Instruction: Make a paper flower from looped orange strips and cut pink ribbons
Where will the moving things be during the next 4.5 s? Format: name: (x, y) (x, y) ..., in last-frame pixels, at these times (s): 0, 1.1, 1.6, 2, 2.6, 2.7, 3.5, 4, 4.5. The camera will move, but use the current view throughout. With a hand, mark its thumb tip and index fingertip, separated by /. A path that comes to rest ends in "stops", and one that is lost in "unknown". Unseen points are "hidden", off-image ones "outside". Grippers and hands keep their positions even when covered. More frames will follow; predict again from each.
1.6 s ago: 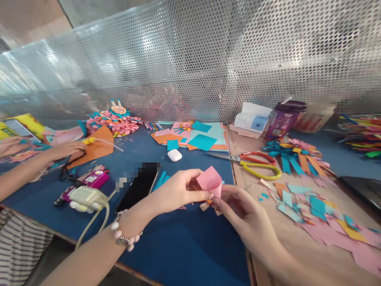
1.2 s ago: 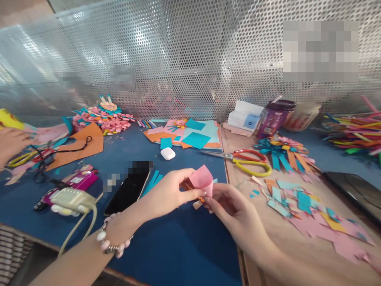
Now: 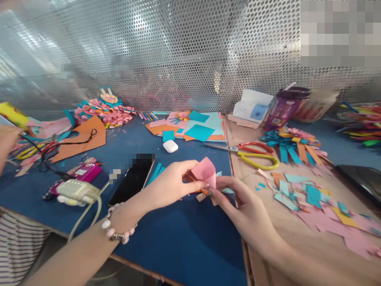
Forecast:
left hand: (210, 184)/(208, 181) (207, 180)/(207, 175) (206, 177)/(205, 173) (206, 174)/(206, 148) (208, 177)/(208, 172) (208, 177)/(208, 172) (208, 180)/(207, 174) stops

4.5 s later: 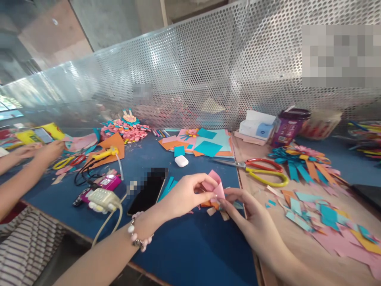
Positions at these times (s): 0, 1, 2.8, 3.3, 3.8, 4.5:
small pink paper piece: (216, 184) (216, 185) (185, 170) (192, 171) (192, 172) (189, 165)
left hand: (217, 196)/(217, 191) (218, 196)/(217, 192) (184, 166)/(184, 166) (192, 171)/(192, 168) (194, 172)/(194, 170) (189, 168)/(191, 162)

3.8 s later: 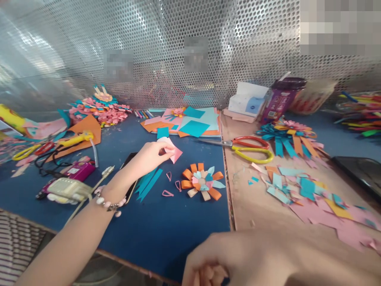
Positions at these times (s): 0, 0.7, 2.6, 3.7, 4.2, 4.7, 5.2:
small pink paper piece: (174, 153) (170, 146) (173, 152) (172, 146) (175, 150) (174, 146) (167, 140)
scissors with red and yellow handles: (238, 146) (238, 146) (241, 145) (243, 129) (238, 129) (230, 142) (236, 144)
left hand: (176, 153)/(177, 151) (171, 149)/(173, 143) (173, 154)/(177, 150) (171, 147)/(173, 144) (173, 149)/(175, 145) (171, 147)/(169, 139) (168, 141)/(169, 138)

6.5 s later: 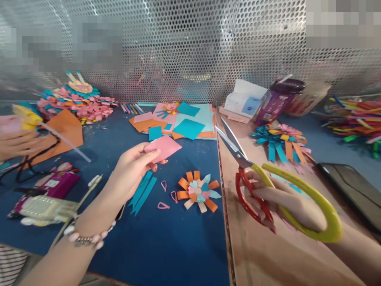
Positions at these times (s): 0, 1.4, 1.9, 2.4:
small pink paper piece: (163, 149) (158, 148) (135, 165) (136, 179)
left hand: (160, 150)/(161, 149) (161, 150)/(155, 138) (130, 165)/(141, 150) (134, 177)/(135, 168)

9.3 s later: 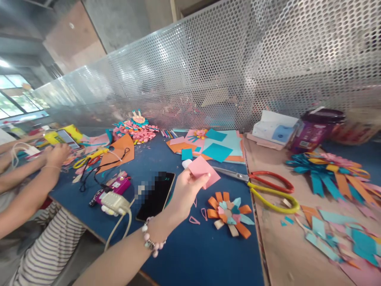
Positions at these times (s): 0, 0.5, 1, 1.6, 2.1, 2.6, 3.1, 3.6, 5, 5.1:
small pink paper piece: (203, 172) (203, 170) (203, 169) (199, 166) (219, 188) (223, 202) (203, 169) stops
scissors with red and yellow handles: (255, 184) (255, 184) (256, 183) (256, 183) (248, 173) (246, 187) (256, 191) (268, 197) (259, 209) (258, 208)
left hand: (210, 173)/(207, 174) (208, 174)/(205, 174) (208, 173)/(206, 173) (203, 170)/(201, 169) (223, 192)/(228, 185) (229, 205)/(238, 203) (208, 173)/(207, 168) (208, 172)/(207, 167) stops

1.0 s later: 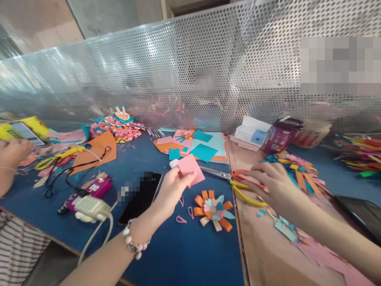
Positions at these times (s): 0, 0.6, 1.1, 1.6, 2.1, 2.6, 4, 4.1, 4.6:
small pink paper piece: (191, 169) (187, 166) (205, 187) (210, 200) (191, 169) stops
scissors with red and yellow handles: (237, 181) (237, 181) (232, 172) (229, 185) (238, 188) (248, 193) (239, 204) (239, 204) (238, 207)
left hand: (196, 173)/(194, 173) (191, 169)/(189, 169) (210, 191)/(213, 184) (216, 202)/(223, 200) (195, 173)/(194, 168) stops

